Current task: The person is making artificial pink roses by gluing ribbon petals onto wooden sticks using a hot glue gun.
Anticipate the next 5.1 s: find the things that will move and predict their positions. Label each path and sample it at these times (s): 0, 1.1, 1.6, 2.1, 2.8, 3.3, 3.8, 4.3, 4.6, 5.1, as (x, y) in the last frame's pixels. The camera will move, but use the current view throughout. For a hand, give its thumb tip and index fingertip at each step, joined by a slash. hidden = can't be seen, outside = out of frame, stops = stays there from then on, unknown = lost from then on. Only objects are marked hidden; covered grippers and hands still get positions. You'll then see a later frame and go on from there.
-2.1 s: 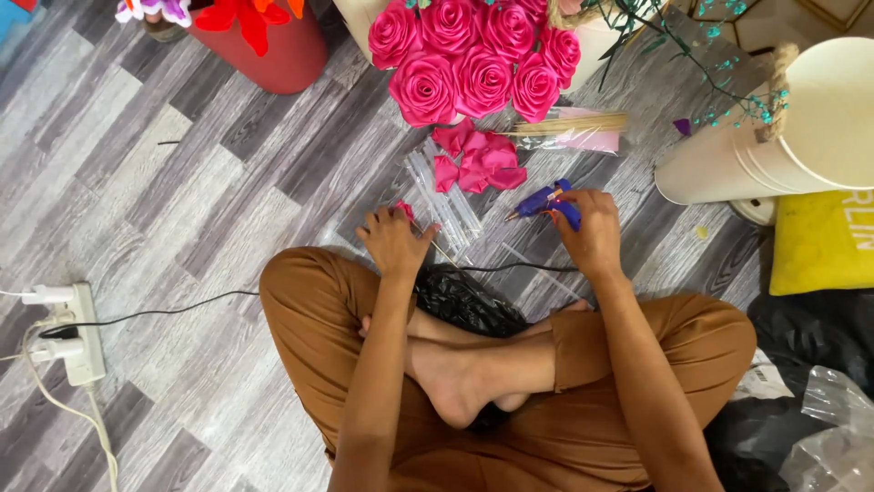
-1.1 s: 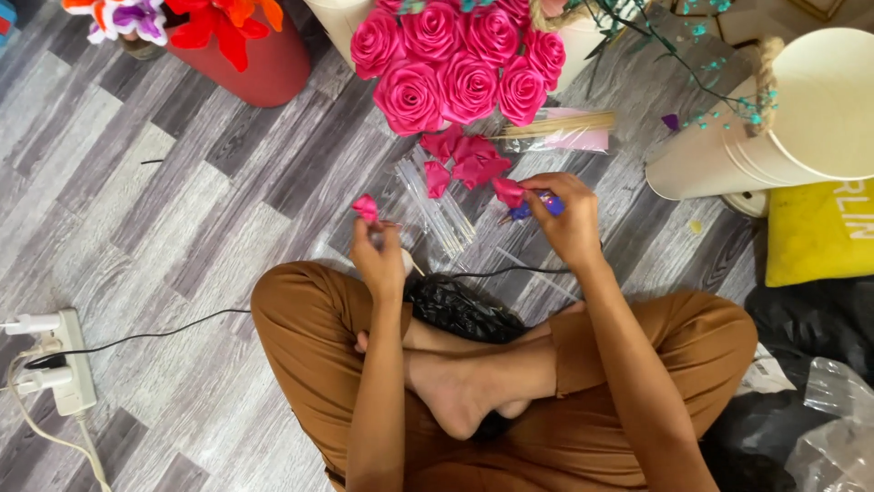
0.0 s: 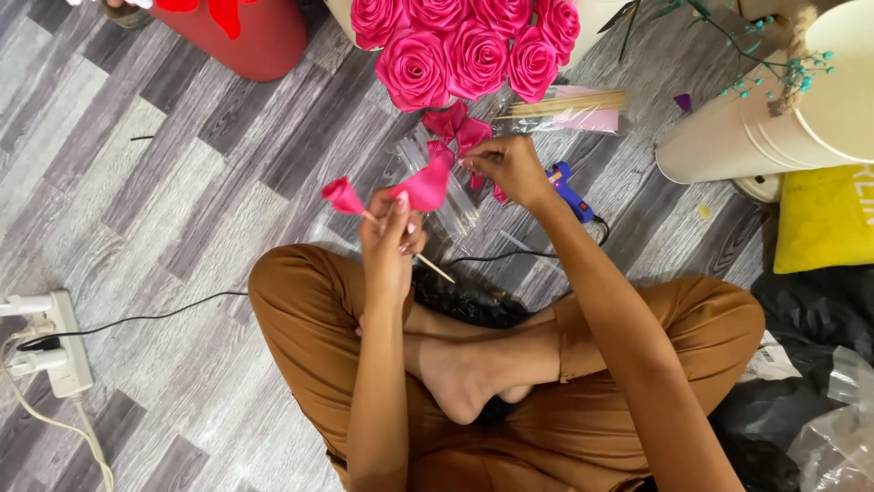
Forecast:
blue hot glue gun: (567, 190) (546, 188) (585, 189) (569, 198) (573, 195) (544, 189) (554, 187) stops
wooden stick with pink rosebud: (386, 231) (418, 257) (423, 258) (440, 260) (448, 261) (360, 233) (359, 242) (372, 244) (434, 259) (420, 223)
pink ribbon petal: (423, 187) (458, 226) (461, 221) (485, 220) (489, 214) (385, 203) (372, 222) (371, 242) (441, 239) (425, 211)
long translucent glue stick: (523, 246) (523, 246) (523, 246) (523, 246) (523, 246) (523, 246) (526, 246) (523, 245) (587, 186) (589, 190)
left hand: (403, 197)/(405, 195) (442, 229)/(436, 219) (436, 226)/(443, 222) (464, 230)/(460, 216) (472, 232)/(469, 219) (359, 190)/(357, 195) (350, 208)/(351, 211) (364, 212)/(358, 212) (461, 192)/(457, 199) (503, 190)/(490, 199)
right hand: (465, 163)/(460, 158) (546, 206)/(580, 187) (576, 214)/(597, 199) (555, 219)/(575, 210) (557, 215)/(583, 208) (535, 207)/(567, 196) (520, 240)/(531, 226) (502, 245)/(508, 237) (601, 166)/(601, 156) (555, 215)/(583, 202)

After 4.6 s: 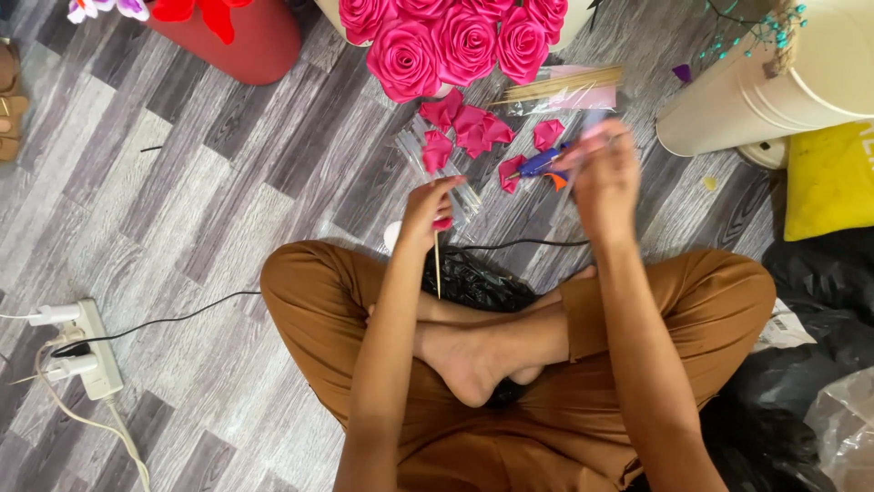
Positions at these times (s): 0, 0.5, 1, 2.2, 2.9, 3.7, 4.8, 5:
blue hot glue gun: (546, 163) (552, 167) (551, 167) (507, 147) (557, 127) (512, 144) (506, 167) (504, 167)
wooden stick with pink rosebud: (437, 243) (422, 209) (404, 168) hidden (492, 253) (529, 245) stops
pink ribbon petal: (442, 223) (424, 196) (403, 164) (491, 207) (519, 213) (519, 213) hidden hidden
long translucent glue stick: (579, 157) (586, 165) (587, 170) (544, 209) (578, 184) (574, 180) (660, 197) (649, 199)
left hand: (460, 176)/(457, 184) (503, 172)/(490, 182) (426, 144)/(422, 140) (514, 180)/(497, 164) (497, 171)/(456, 152) (515, 175)/(512, 161) (511, 200)/(513, 182) (511, 201)/(512, 183)
right hand: (594, 138)/(594, 129) (555, 193)/(582, 179) (564, 189)/(578, 177) (517, 202)/(524, 174) (552, 177)/(561, 159) (541, 186)/(547, 160) (586, 178)/(586, 175) (582, 176)/(585, 176)

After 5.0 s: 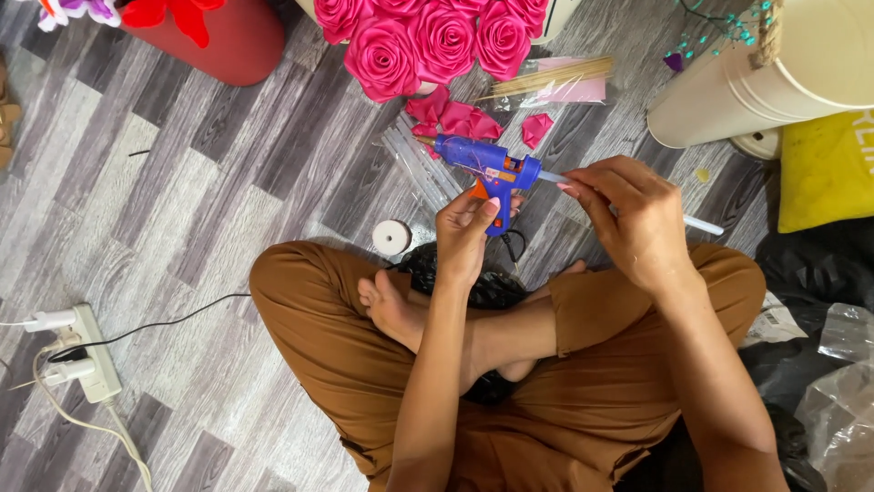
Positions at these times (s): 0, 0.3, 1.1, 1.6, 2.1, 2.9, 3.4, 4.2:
blue hot glue gun: (489, 167) (493, 166) (509, 175) (509, 176) (507, 176) (507, 179) stops
long translucent glue stick: (631, 202) (649, 193) (626, 215) (618, 205) (650, 202) (653, 203) (644, 210) (666, 206)
left hand: (497, 201)/(498, 182) (502, 202)/(504, 185) (517, 211)/(513, 188) (513, 212)/(518, 202) (514, 213)/(517, 200) (515, 216)/(522, 202) stops
right hand: (564, 177)/(567, 177) (567, 177)/(572, 174) (563, 191)/(567, 181) (577, 198)/(573, 198) (570, 191)/(576, 185) (578, 191)/(577, 189) (590, 207)/(578, 194) (583, 198)/(576, 193)

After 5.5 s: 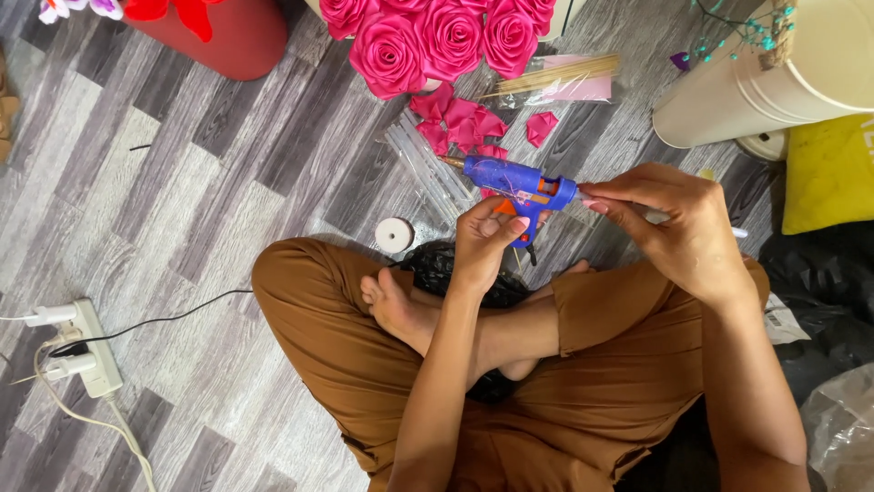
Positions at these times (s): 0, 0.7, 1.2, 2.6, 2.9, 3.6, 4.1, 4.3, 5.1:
blue hot glue gun: (520, 186) (522, 186) (537, 178) (623, 178) (622, 179) (599, 189) (582, 199) (581, 199) (634, 194)
wooden stick with pink rosebud: (515, 254) (515, 254) (515, 254) (515, 254) (507, 207) (526, 231) (544, 248) (545, 248) (510, 208)
pink ribbon petal: hidden hidden hidden (489, 195) (488, 203) (497, 213) (546, 240) (544, 233) (585, 216)
long translucent glue stick: (660, 215) (682, 207) (672, 195) (689, 170) (683, 171) (628, 163) (589, 157) hidden hidden
left hand: (527, 221)/(527, 205) (530, 221)/(531, 205) (553, 212)/(541, 189) (483, 195)/(476, 186) (474, 194)/(472, 191) (479, 209)/(481, 214) (544, 236)/(545, 233) (541, 228)/(546, 223) (436, 69)/(404, 48)
right hand: (593, 207)/(583, 190) (599, 200)/(590, 198) (562, 229)/(577, 202) (597, 190)/(609, 200) (596, 192)/(608, 199) (569, 206)/(580, 203) (547, 235)/(558, 215) (548, 236)/(559, 214) (582, 214)/(606, 198)

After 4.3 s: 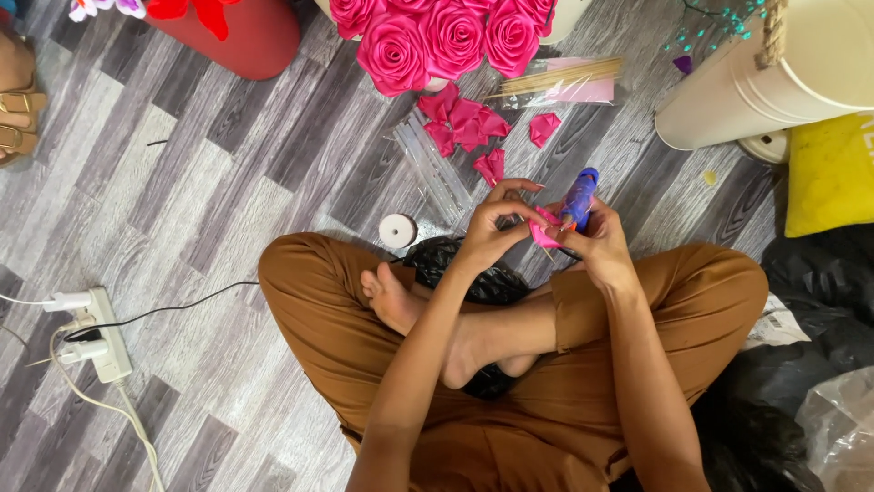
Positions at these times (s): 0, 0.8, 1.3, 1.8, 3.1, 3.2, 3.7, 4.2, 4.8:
blue hot glue gun: (580, 198) (633, 194) stops
wooden stick with pink rosebud: (545, 246) (515, 210) stops
pink ribbon petal: (544, 231) (585, 216) stops
pink ribbon rose bouquet in a vase: (442, 31) (448, 27) (387, 50) (355, 60) (363, 55) (363, 56) (380, 53) (419, 34) (433, 30)
left hand: (541, 226)/(546, 221) (442, 72)/(412, 51) (399, 110)/(368, 92) (389, 127)/(359, 111) (364, 100)/(337, 86) (363, 100)/(337, 86) (381, 113)/(356, 100) (415, 98)/(394, 85) (417, 98)/(398, 85)
right hand: (548, 234)/(559, 213) (582, 214)/(606, 198) stops

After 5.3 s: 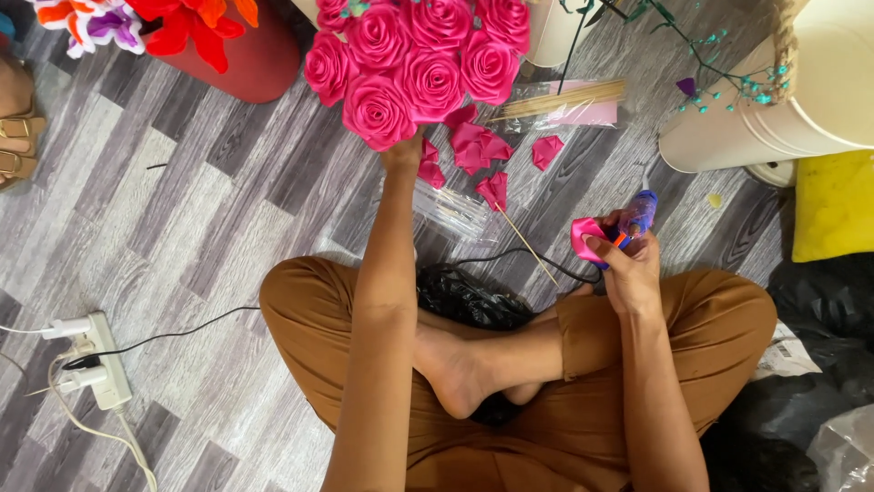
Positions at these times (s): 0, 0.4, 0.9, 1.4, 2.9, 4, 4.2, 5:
blue hot glue gun: (635, 217) (637, 216) (634, 216) (607, 210) (558, 206) (566, 204) (567, 203) (575, 198)
pink ribbon petal: (587, 238) (588, 237) (586, 237) (558, 221) (476, 207) (487, 212) (484, 214) (476, 223)
long translucent glue stick: (645, 178) (645, 175) (645, 177) (646, 192) (680, 141) (705, 147) (711, 147) (724, 148)
pink ribbon rose bouquet in a vase: (417, 60) (438, 54) (440, 48) (442, 73) stops
left hand: (418, 112)/(400, 101) (426, 109)/(410, 98) (420, 113)/(405, 103) (558, 241)/(553, 230) (457, 223)/(462, 212) (468, 229)/(477, 220) (465, 234)/(472, 225) (456, 240)/(463, 233)
right hand: (586, 237)/(611, 223) (588, 235)/(612, 221) (584, 235)/(608, 221) (556, 225)/(580, 218) (550, 228)/(578, 233) (560, 225)/(586, 233) (563, 224)/(588, 232) (570, 219)/(595, 230)

